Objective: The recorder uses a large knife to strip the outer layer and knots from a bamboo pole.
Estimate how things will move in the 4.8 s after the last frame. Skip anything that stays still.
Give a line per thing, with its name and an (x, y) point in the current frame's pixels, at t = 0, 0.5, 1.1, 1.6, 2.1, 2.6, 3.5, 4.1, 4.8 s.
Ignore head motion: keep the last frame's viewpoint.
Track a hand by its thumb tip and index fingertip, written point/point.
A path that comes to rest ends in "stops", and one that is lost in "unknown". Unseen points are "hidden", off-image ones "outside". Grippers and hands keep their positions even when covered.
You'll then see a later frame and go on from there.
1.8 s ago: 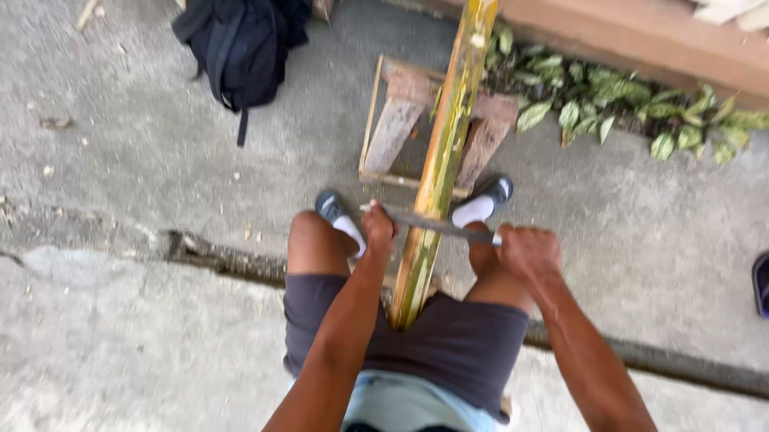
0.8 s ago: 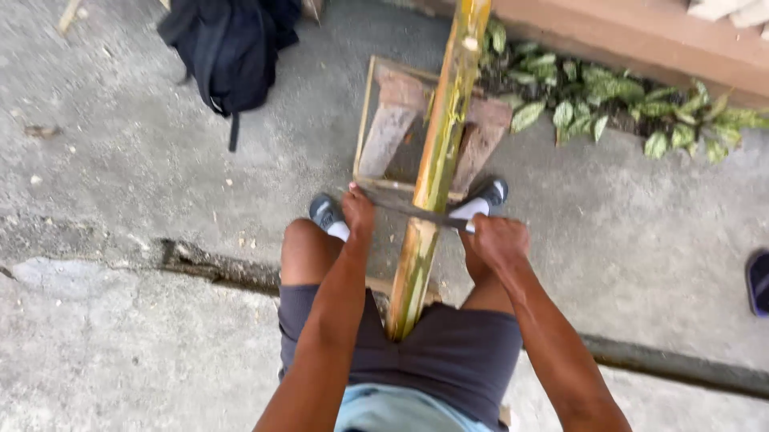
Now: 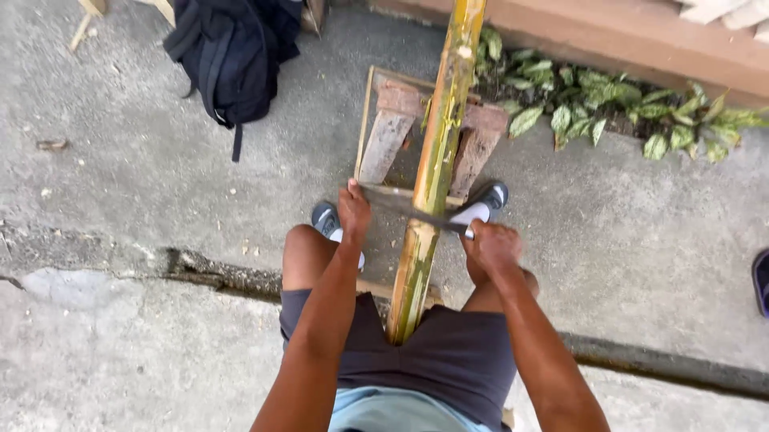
large knife with black handle: (430, 218) (431, 213) (444, 222) (449, 185) (451, 178) (445, 229) (448, 230) (442, 244) (457, 165)
left hand: (352, 180)/(356, 196) (364, 167)/(371, 191) (410, 287)/(401, 286) (424, 181)/(406, 173) (433, 176)/(415, 162) (428, 229)/(408, 220) (433, 230)/(411, 224) (390, 245)/(383, 229) (405, 160)/(396, 153)
right hand: (462, 236)/(477, 236) (463, 235)/(477, 227) (448, 237)/(464, 233) (460, 194)/(467, 200) (455, 184)/(470, 194) (450, 235)/(468, 243) (453, 237)/(471, 245) (482, 261)/(486, 249) (489, 181)/(495, 178)

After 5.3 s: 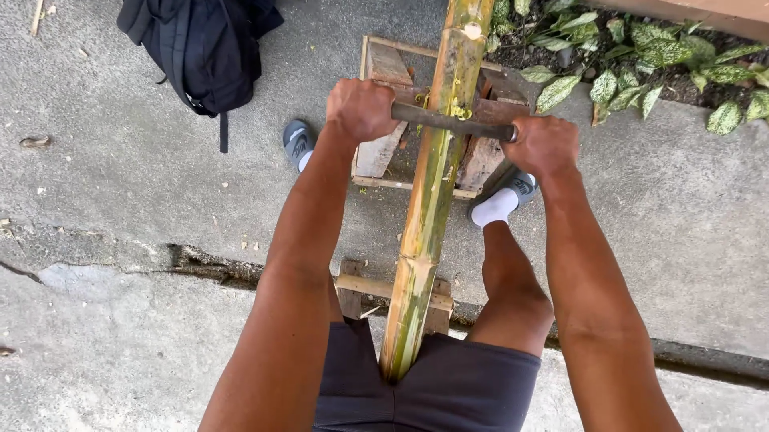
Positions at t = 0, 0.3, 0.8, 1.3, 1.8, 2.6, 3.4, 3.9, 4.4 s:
large knife with black handle: (457, 125) (450, 178) (437, 249) (436, 238) (425, 264) (421, 274) (436, 236) (445, 284) (443, 276)
left hand: (392, 111)/(379, 114) (385, 175)/(377, 165) (374, 251)/(364, 242) (371, 236)/(369, 226) (367, 255)/(361, 245) (366, 250)/(362, 246) (380, 222)/(384, 210) (381, 276)/(377, 272) (382, 274)/(377, 271)
right hand: (506, 136)/(519, 145) (493, 191)/(501, 188) (482, 255)/(489, 249) (480, 246)/(488, 243) (468, 272)/(475, 274) (455, 278)/(462, 286) (472, 250)/(480, 247) (494, 284)/(503, 286) (494, 275)/(494, 273)

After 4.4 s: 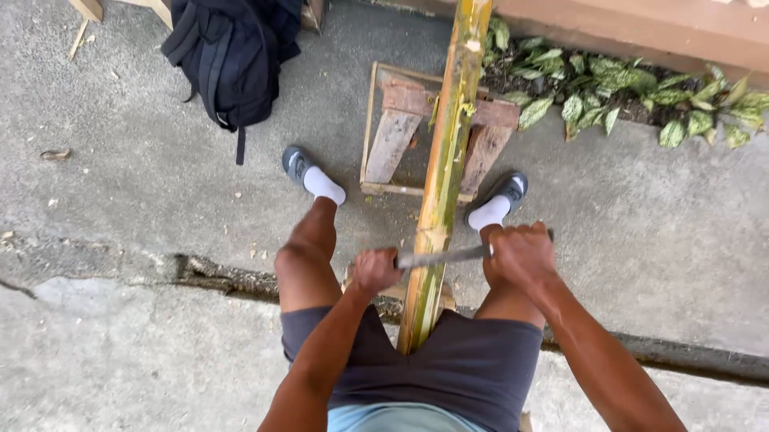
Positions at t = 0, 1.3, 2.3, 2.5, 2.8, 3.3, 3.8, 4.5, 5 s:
large knife with black handle: (457, 256) (451, 235) (446, 234) (437, 270) (438, 280) (441, 225) (431, 257) stops
left hand: (398, 262)/(393, 260) (391, 231)/(384, 238) (385, 231)/(381, 231) (377, 271)/(372, 269) (379, 279)/(374, 277) (383, 214)/(380, 208) (378, 239)/(375, 234) (378, 232)/(373, 232) (377, 231)/(374, 231)
right hand: (504, 246)/(503, 245) (495, 231)/(499, 230) (492, 233)/(496, 237) (486, 266)/(489, 274) (485, 280)/(487, 280) (479, 236)/(487, 236) (471, 264)/(479, 271) (469, 251)/(480, 272) (474, 258)/(481, 268)

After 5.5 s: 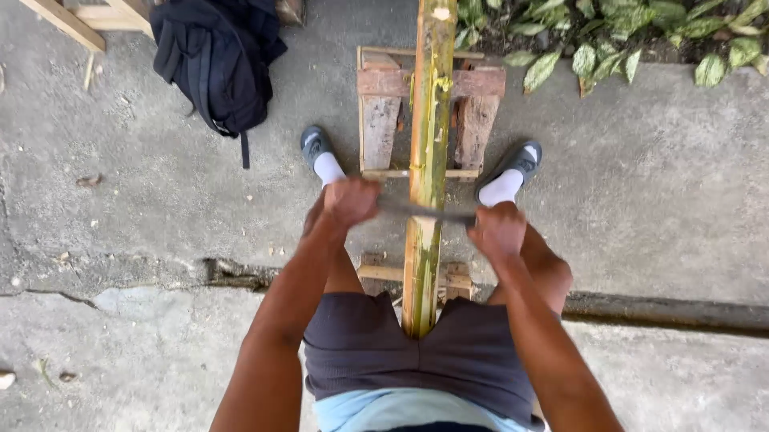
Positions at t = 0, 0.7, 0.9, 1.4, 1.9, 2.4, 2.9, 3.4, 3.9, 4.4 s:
large knife with black handle: (430, 214) (435, 263) (440, 229) (445, 143) (425, 213) (429, 206) (427, 203) (428, 222) (424, 233) (420, 243)
left hand: (368, 200)/(367, 195) (372, 259)/(370, 256) (380, 219)/(375, 220) (380, 145)/(382, 137) (364, 203)/(360, 200) (375, 192)/(372, 193) (388, 186)/(377, 186) (386, 193)/(378, 197) (387, 204)/(378, 208) (381, 212)/(374, 216)
right hand: (474, 214)/(484, 227) (485, 261)/(485, 263) (489, 227)/(490, 228) (497, 156)/(500, 151) (474, 201)/(480, 221) (465, 218)/(471, 228) (455, 229)/(458, 232) (450, 245)/(454, 249) (446, 255)/(451, 257) (442, 269)/(444, 267)

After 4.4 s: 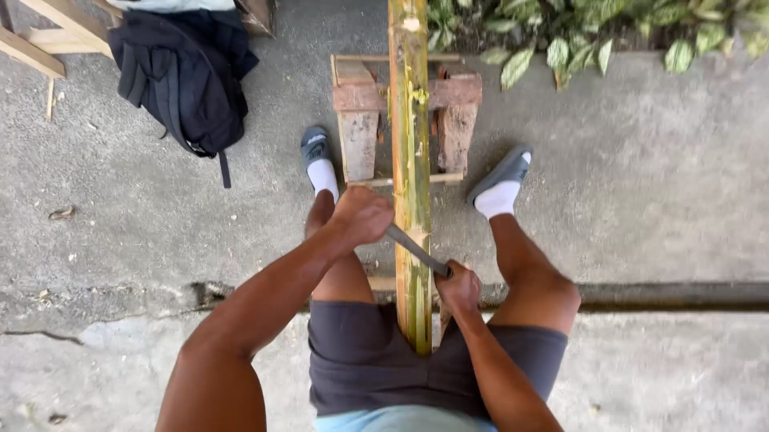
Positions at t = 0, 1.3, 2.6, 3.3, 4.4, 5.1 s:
large knife with black handle: (415, 248) (404, 193) (414, 245) (417, 213) (418, 225) (423, 156)
left hand: (374, 222)/(366, 225) (370, 216)/(367, 215) (368, 226)/(358, 229) (362, 205)/(357, 206) (355, 215)/(354, 212) (361, 154)/(359, 150)
right hand: (437, 271)/(440, 269) (444, 257)/(448, 253) (451, 251)/(453, 251) (456, 220)/(462, 225) (462, 224)/(469, 229) (475, 160)/(473, 159)

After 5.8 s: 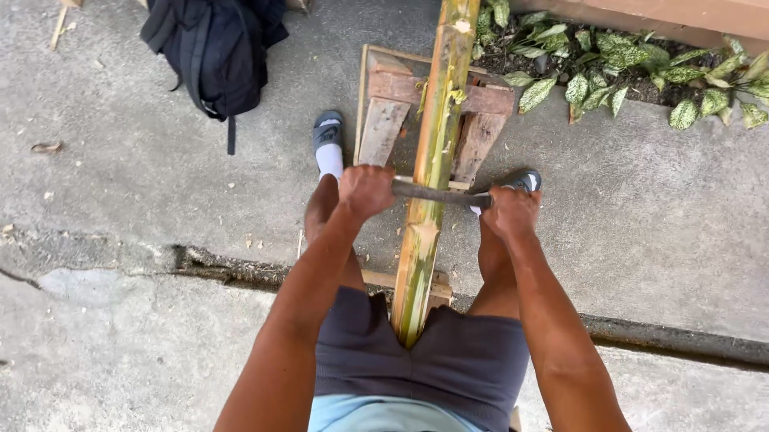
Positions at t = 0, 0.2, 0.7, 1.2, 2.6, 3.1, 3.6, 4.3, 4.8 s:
large knife with black handle: (443, 196) (443, 227) (438, 202) (443, 209) (430, 208) (441, 211) (445, 199) (441, 200) (442, 177)
left hand: (383, 190)/(382, 186) (384, 220)/(382, 217) (380, 205)/(374, 214) (388, 223)/(385, 225) (398, 237)/(393, 236) (401, 241)/(396, 240) (408, 248)/(400, 244) (400, 229)/(393, 227) (408, 232)/(397, 223)
right hand: (492, 205)/(488, 201) (493, 232)/(491, 231) (494, 208)/(491, 210) (485, 187)/(490, 199) (449, 197)/(448, 181) (504, 124)/(503, 139) (507, 112)/(504, 131) (496, 114)/(498, 129) (505, 104)/(505, 124)

